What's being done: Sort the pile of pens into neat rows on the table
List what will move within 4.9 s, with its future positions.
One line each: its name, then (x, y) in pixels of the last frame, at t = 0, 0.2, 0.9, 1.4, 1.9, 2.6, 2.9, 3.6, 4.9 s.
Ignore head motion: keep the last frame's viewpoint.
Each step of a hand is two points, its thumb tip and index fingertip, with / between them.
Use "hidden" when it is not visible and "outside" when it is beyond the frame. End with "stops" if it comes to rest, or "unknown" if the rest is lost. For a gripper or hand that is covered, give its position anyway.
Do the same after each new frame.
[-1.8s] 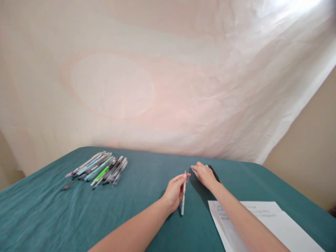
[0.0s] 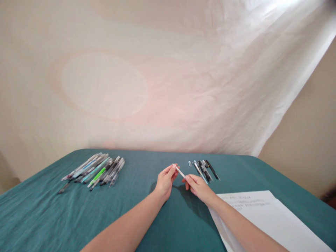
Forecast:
white pen barrel: (184, 176) (184, 177) (184, 177) (184, 177) (184, 177) (184, 177) (184, 177) (185, 178) (195, 173)
thin black ink refill: hidden hidden hidden hidden hidden hidden hidden (158, 164) (170, 179)
left hand: (175, 166)/(177, 165) (176, 167)/(177, 165) (176, 167)/(178, 165) (177, 167)/(178, 166) (171, 164)/(172, 163) (177, 167)/(178, 170) (177, 167)/(177, 170) (148, 157)/(149, 160) (168, 162)/(169, 166)
right hand: (186, 176)/(184, 183) (185, 178)/(185, 181) (186, 177)/(185, 183) (185, 178)/(184, 182) (185, 179)/(184, 182) (185, 178)/(184, 182) (185, 178)/(184, 183) (188, 181)/(184, 183) (195, 176)/(194, 175)

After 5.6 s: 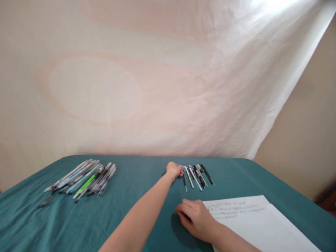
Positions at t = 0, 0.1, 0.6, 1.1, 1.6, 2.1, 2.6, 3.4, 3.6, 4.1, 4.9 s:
clear pen with black grip: (108, 181) (108, 181) (108, 181) (108, 181) (108, 181) (108, 181) (109, 179) (111, 176) (144, 182) (165, 190) (164, 195)
clear pen cap with black clip: hidden hidden hidden hidden hidden hidden hidden (119, 159) (152, 163) (170, 172) (180, 165)
left hand: (182, 166)/(183, 170) (181, 166)/(183, 170) (187, 172)/(186, 171) (183, 172)/(185, 172) (174, 205)/(177, 192) (161, 217)/(164, 201) (123, 184)/(126, 177) (121, 164)/(121, 165) (152, 166)/(154, 171) (171, 172)/(172, 177) (170, 178)/(173, 181)
right hand: (182, 214)/(177, 214) (182, 213)/(178, 214) (182, 212)/(178, 213) (182, 212)/(178, 213) (182, 212)/(179, 216) (180, 212)/(175, 214) (180, 216)/(174, 217) (181, 214)/(176, 215) (179, 199)/(175, 200) (168, 168)/(170, 174) (180, 161)/(180, 162)

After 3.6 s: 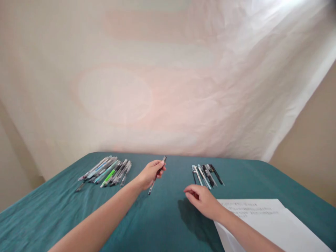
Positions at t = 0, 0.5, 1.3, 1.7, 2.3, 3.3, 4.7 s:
clear pen with black grip: (157, 176) (175, 185) (174, 189) (174, 189) (174, 188) (178, 182) (179, 185)
clear pen cap with black clip: (164, 160) (179, 168) (188, 163) (187, 166) (187, 165) (182, 166) (182, 166)
small silver pen tip: hidden hidden (180, 172) (180, 171) (178, 170) (173, 165) (175, 166)
left hand: (164, 162)/(166, 167) (181, 169)/(182, 174) (181, 174)/(183, 177) (180, 173)/(183, 177) (179, 171)/(181, 174) (174, 167)/(177, 167) (175, 168)/(179, 167)
right hand: (188, 192)/(185, 193) (178, 165)/(180, 171) (189, 159)/(189, 160) (188, 164)/(188, 164) (189, 165)/(187, 164) (177, 182)/(177, 190) (179, 183)/(178, 188)

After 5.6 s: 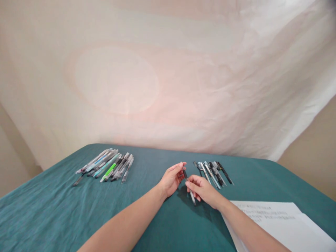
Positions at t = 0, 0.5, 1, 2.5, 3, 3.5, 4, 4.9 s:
clear pen with black grip: (188, 184) (189, 185) (189, 188) (185, 182) (196, 176) stops
small silver pen tip: (182, 163) (181, 164) (176, 161) (177, 162) (182, 165) (186, 167) (199, 164) hidden
left hand: (182, 165)/(185, 164) (182, 165)/(184, 166) (179, 163)/(180, 164) (180, 163)/(181, 166) (177, 161)/(181, 164) (186, 169)/(190, 177) (184, 168)/(189, 175) (182, 167)/(183, 170)
right hand: (187, 183)/(189, 187) (188, 183)/(189, 187) (187, 185)/(188, 188) (182, 179)/(183, 181) (195, 171)/(196, 173) (189, 171)/(185, 169) (199, 166)/(199, 167) (192, 173)/(189, 175)

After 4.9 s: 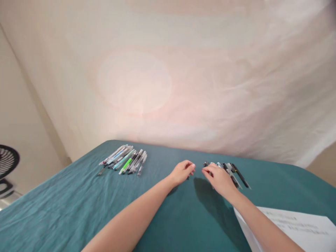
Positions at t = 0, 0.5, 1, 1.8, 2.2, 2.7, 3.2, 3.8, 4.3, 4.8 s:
gray translucent pen with dark grip: hidden hidden hidden (139, 158) (184, 183) (187, 187) (189, 177) (193, 176) stops
clear pen cap: hidden hidden hidden (148, 148) (197, 173) (199, 178) (200, 175) (201, 173) (201, 175) hidden
left hand: (195, 165)/(195, 168) (143, 153)/(143, 153) (133, 155)/(133, 155) (145, 154)/(144, 152) (189, 179)/(190, 176) (198, 184)/(196, 183) (199, 179)/(197, 177) (199, 175)/(198, 177) (199, 175)/(197, 181) (199, 176)/(199, 179)
right hand: (204, 171)/(202, 173) (193, 184)/(189, 184) (193, 185)/(188, 185) (193, 183)/(190, 183) (202, 172)/(196, 178) (202, 171)/(201, 181) (204, 172)/(200, 175) (205, 172)/(199, 173) (202, 173)/(201, 179) (203, 172)/(201, 179)

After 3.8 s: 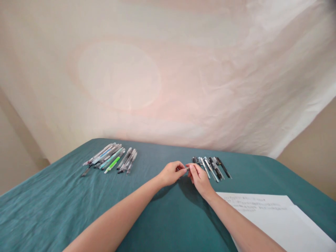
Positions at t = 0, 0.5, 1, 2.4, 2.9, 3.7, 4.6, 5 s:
gray translucent pen with dark grip: (181, 171) (183, 172) (183, 171) (182, 172) (175, 167) (174, 173) (178, 170) (177, 169)
clear pen cap: (188, 167) (188, 170) hidden (190, 170) (199, 158) (190, 156) (190, 160) (190, 160)
left hand: (186, 170)/(186, 171) (186, 170)/(185, 175) (187, 171)/(186, 173) (188, 173)/(190, 172) (180, 162)/(181, 163) (181, 164)/(182, 165) (177, 160)/(178, 157) (172, 156)/(175, 156)
right hand: (192, 166)/(187, 168) (189, 167)/(189, 173) (190, 167)/(189, 173) (191, 166)/(190, 172) (199, 156)/(198, 154) (190, 156)/(191, 157) (179, 172)/(176, 174) (179, 173)/(176, 177)

